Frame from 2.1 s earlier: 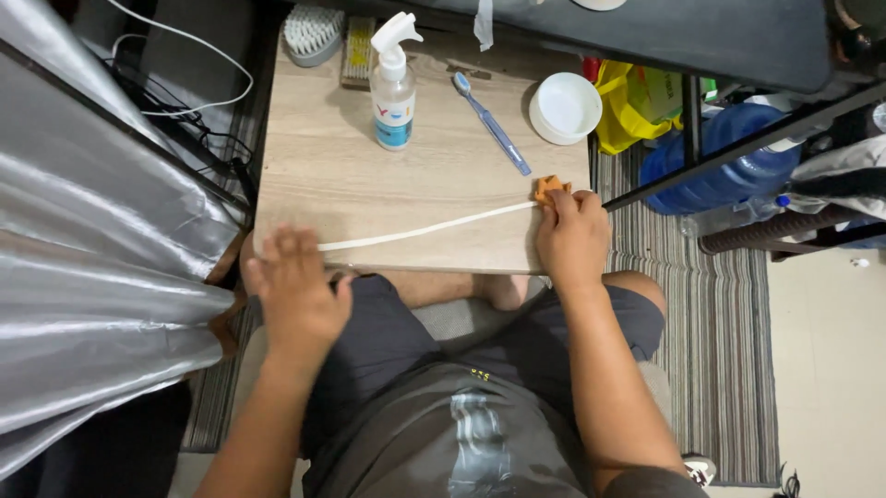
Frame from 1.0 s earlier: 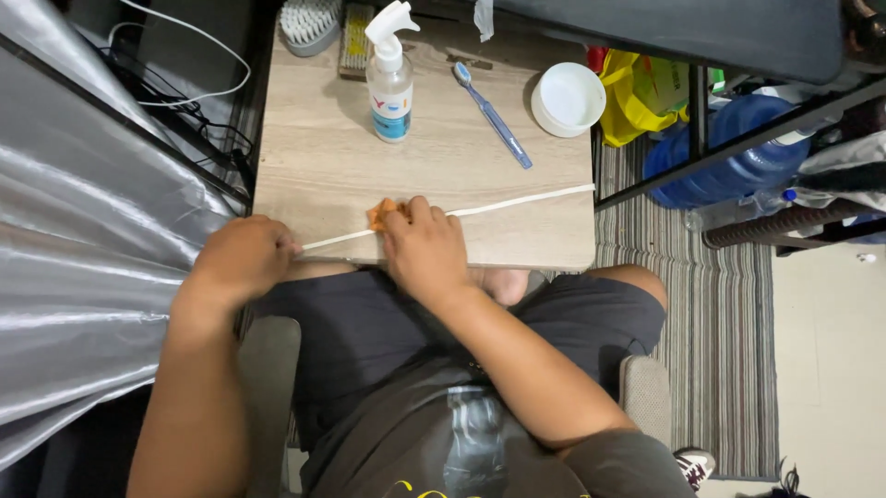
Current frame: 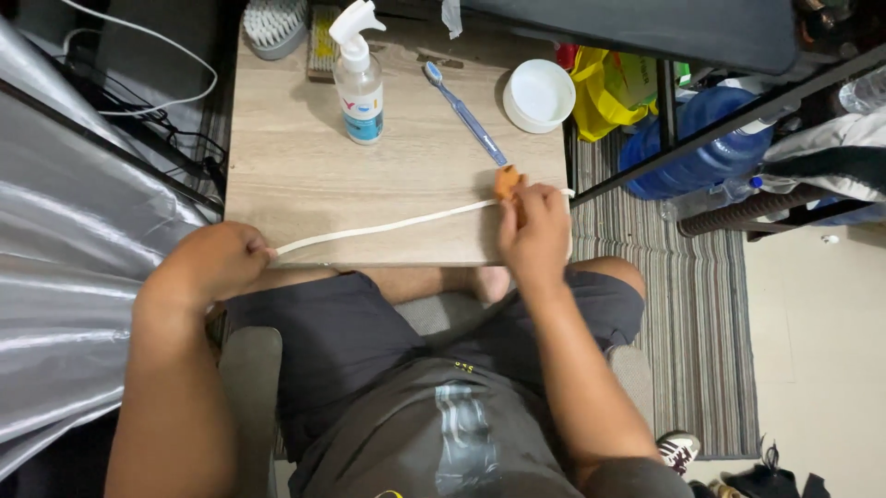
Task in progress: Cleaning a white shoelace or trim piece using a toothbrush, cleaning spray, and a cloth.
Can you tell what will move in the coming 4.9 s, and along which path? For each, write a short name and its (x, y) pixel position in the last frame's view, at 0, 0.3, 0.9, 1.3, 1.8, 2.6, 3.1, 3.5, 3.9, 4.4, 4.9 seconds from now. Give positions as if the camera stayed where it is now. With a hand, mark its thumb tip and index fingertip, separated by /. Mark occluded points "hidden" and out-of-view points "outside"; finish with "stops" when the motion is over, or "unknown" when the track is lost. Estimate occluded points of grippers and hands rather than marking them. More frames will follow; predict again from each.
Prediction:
orange cloth: (508, 183) (444, 223) (477, 297) (366, 325) (428, 299) (521, 275) (540, 265) (589, 246) (593, 242) (641, 240) (633, 249)
left hand: (269, 254)/(254, 278) (264, 252)/(262, 271) (267, 252)/(266, 261) (270, 257)/(268, 263) (271, 258)/(265, 274) (269, 259)/(272, 266) (248, 259)/(253, 266) (248, 261)/(258, 268) (252, 254)/(255, 261) (233, 244)/(252, 260) (232, 244)/(253, 258)
right hand: (511, 203)/(514, 191) (452, 245)/(452, 221) (473, 262)/(469, 251) (362, 291)/(355, 237) (434, 265)/(441, 205) (509, 278)/(532, 188) (556, 234)/(548, 188) (603, 215)/(592, 187) (579, 206)/(572, 210) (615, 205)/(608, 205) (615, 207)/(606, 214)

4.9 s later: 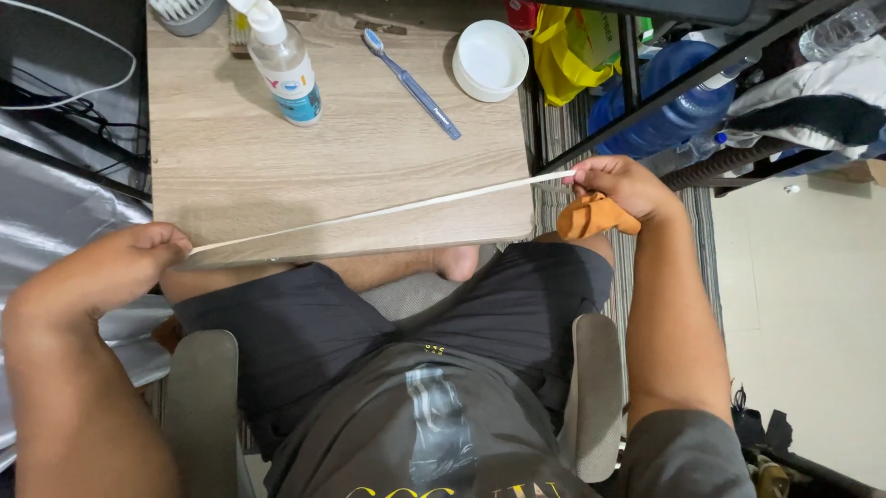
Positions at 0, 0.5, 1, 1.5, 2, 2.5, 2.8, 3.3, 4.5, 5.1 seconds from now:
white shoelace: (381, 212) (383, 207) (375, 210) (376, 212) (366, 215) (337, 221) (331, 220) (320, 216) (350, 210) (357, 207)
orange cloth: (595, 217) (581, 213) (546, 205) (545, 213) (393, 190) (368, 196) (372, 197) (344, 207) (535, 208) (535, 202)
left hand: (166, 245)/(194, 257) (178, 245)/(194, 255) (183, 241)/(187, 262) (192, 250)/(195, 251) (207, 252)/(204, 250) (339, 280)/(320, 229) (315, 265)/(273, 221) (286, 271)/(258, 219) (240, 286)/(181, 232) (374, 262)/(349, 219)
right hand: (576, 174)/(567, 182) (573, 167)/(563, 172) (555, 179)/(551, 172) (551, 193)/(554, 179) (395, 183)/(411, 178) (360, 206)/(376, 175) (368, 201)/(381, 175) (343, 209)/(345, 187) (520, 206)/(506, 184) (532, 184)/(535, 177)

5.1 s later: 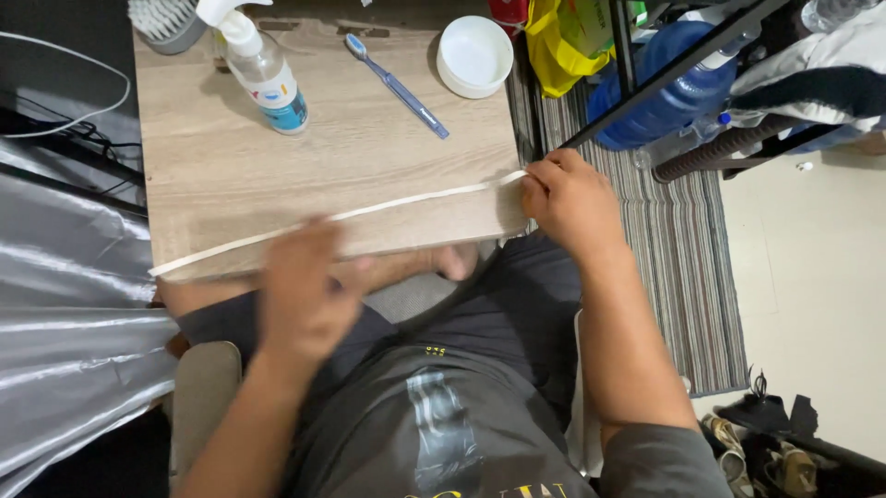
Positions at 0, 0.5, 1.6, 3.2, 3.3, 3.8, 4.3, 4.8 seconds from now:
white shoelace: (353, 213) (374, 226) (414, 147) hidden (243, 256) (271, 266) (286, 261) (462, 295)
orange cloth: (530, 198) hidden hidden (798, 203) (737, 211) (450, 306) (468, 280) (504, 231)
left hand: (371, 267)/(343, 225) (500, 186)/(510, 182) (349, 126)/(365, 136) unknown
right hand: (525, 180)/(529, 172) (546, 179)/(552, 175) (636, 230)/(640, 243) (809, 205)/(808, 208) (751, 206)/(756, 209) (422, 277)/(426, 267) (427, 263)/(438, 266) (491, 251)/(501, 264)

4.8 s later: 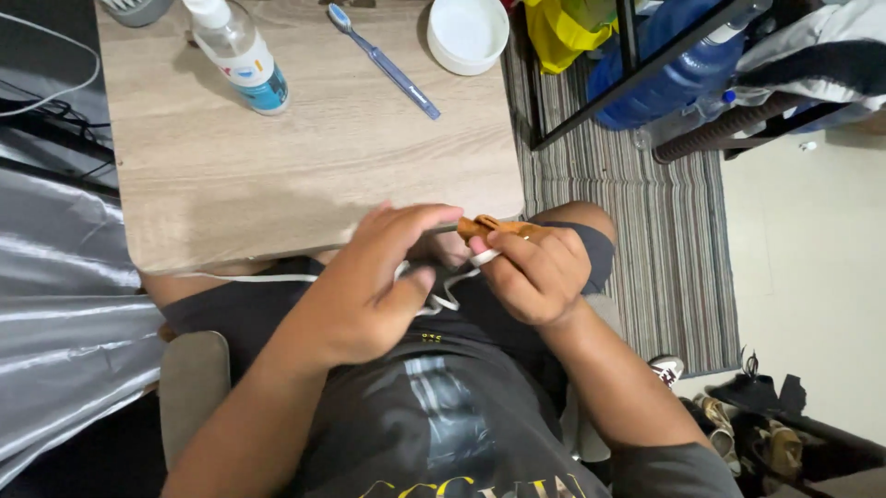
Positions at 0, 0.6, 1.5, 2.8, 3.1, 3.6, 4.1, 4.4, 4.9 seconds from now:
white shoelace: (446, 297) (465, 243) (466, 253) (508, 217) (501, 223) (474, 246) (505, 232) (529, 213) (541, 195)
orange cloth: (491, 227) (491, 250) (523, 279) (684, 176) (654, 197) (515, 287) (608, 249) (676, 211) (713, 179)
left hand: (428, 272)/(459, 213) (467, 257)/(465, 238) (450, 229)/(490, 230) (424, 253)/(436, 280) (428, 250)/(445, 267) (461, 243)/(473, 261) (453, 253)/(457, 280) (433, 252)/(441, 277) (395, 249)/(404, 277)
right hand: (477, 249)/(489, 262) (504, 238)/(511, 240) (531, 215)/(539, 201) (709, 156)/(710, 144) (680, 169)/(673, 161) (475, 233)/(474, 244) (572, 201)/(582, 215) (651, 161)/(654, 176) (715, 123)/(719, 139)

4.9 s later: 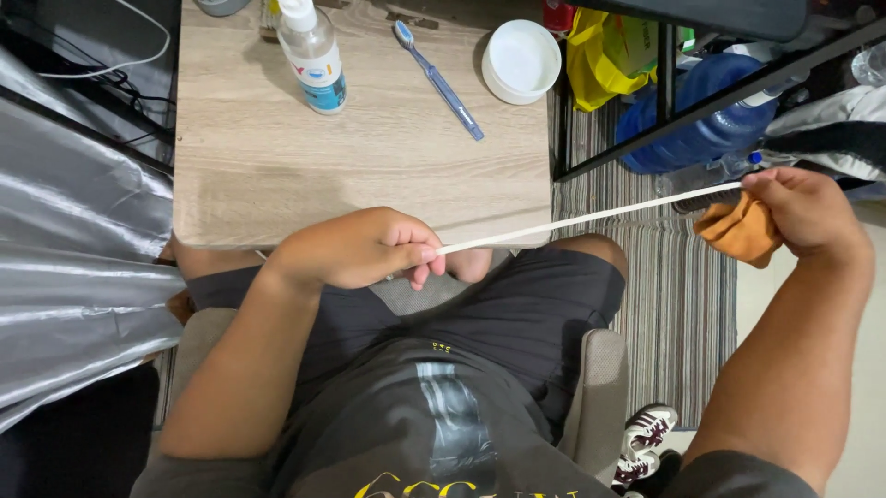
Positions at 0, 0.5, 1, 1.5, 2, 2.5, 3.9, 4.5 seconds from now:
white shoelace: (574, 220) (584, 209) (481, 213) (456, 224) (435, 218) (367, 205) (357, 204) (358, 208)
orange cloth: (741, 230) (757, 209) (550, 227) (522, 259) (581, 245) (562, 236) (553, 235) (405, 212)
left hand: (433, 250)/(437, 278) (401, 243)/(407, 270) (433, 224)/(438, 248) (416, 228)/(413, 255) (311, 234)/(318, 257) (188, 209)/(192, 225) (412, 250)/(414, 213) (402, 255)/(393, 223)
right hand: (749, 177)/(751, 192) (790, 162)/(787, 177) (554, 175)/(545, 160) (494, 219)/(493, 231) (558, 202)/(558, 216) (539, 199)/(542, 210) (543, 198)/(555, 180) (414, 235)/(407, 203)

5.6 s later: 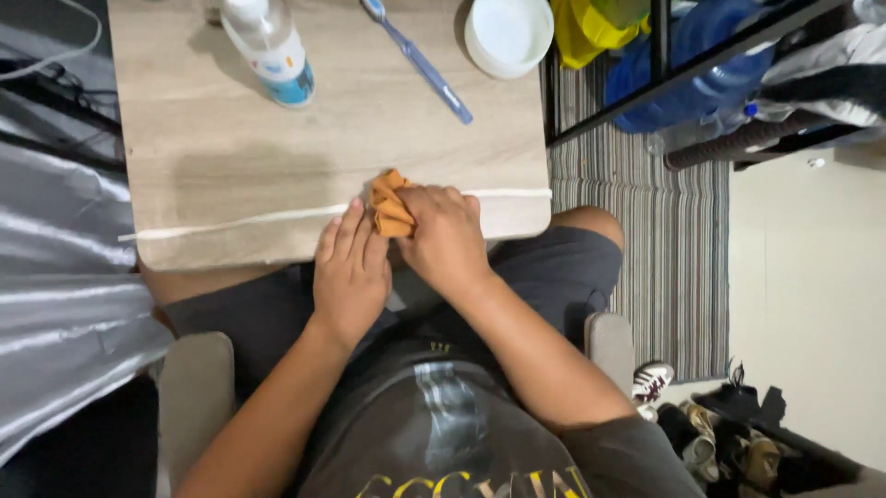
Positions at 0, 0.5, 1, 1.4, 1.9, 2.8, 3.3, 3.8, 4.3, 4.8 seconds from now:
white shoelace: (343, 209) (342, 215) (342, 216) (344, 214) (340, 217) (340, 216) (352, 214) (343, 215) (379, 204) (365, 212)
orange cloth: (393, 203) (490, 191) (451, 187) (424, 207) (426, 195) (411, 201) (413, 188) (405, 199) (329, 211) (316, 215)
left hand: (381, 253)/(385, 232) (387, 253)/(389, 235) (387, 260)/(390, 237) (392, 260)/(388, 241) (384, 265)/(387, 243) (382, 263)/(377, 232) (450, 241)/(445, 189) (449, 241)/(431, 187) (379, 249)/(350, 198) (363, 249)/(340, 202)
right hand: (398, 238)/(398, 204) (488, 211)/(489, 188) (458, 217)/(459, 193) (446, 253)/(444, 232) (416, 244)/(405, 216) (419, 250)/(401, 205) (433, 244)/(445, 217) (492, 222)/(493, 184) (470, 230)/(476, 187) (492, 228)/(502, 189)

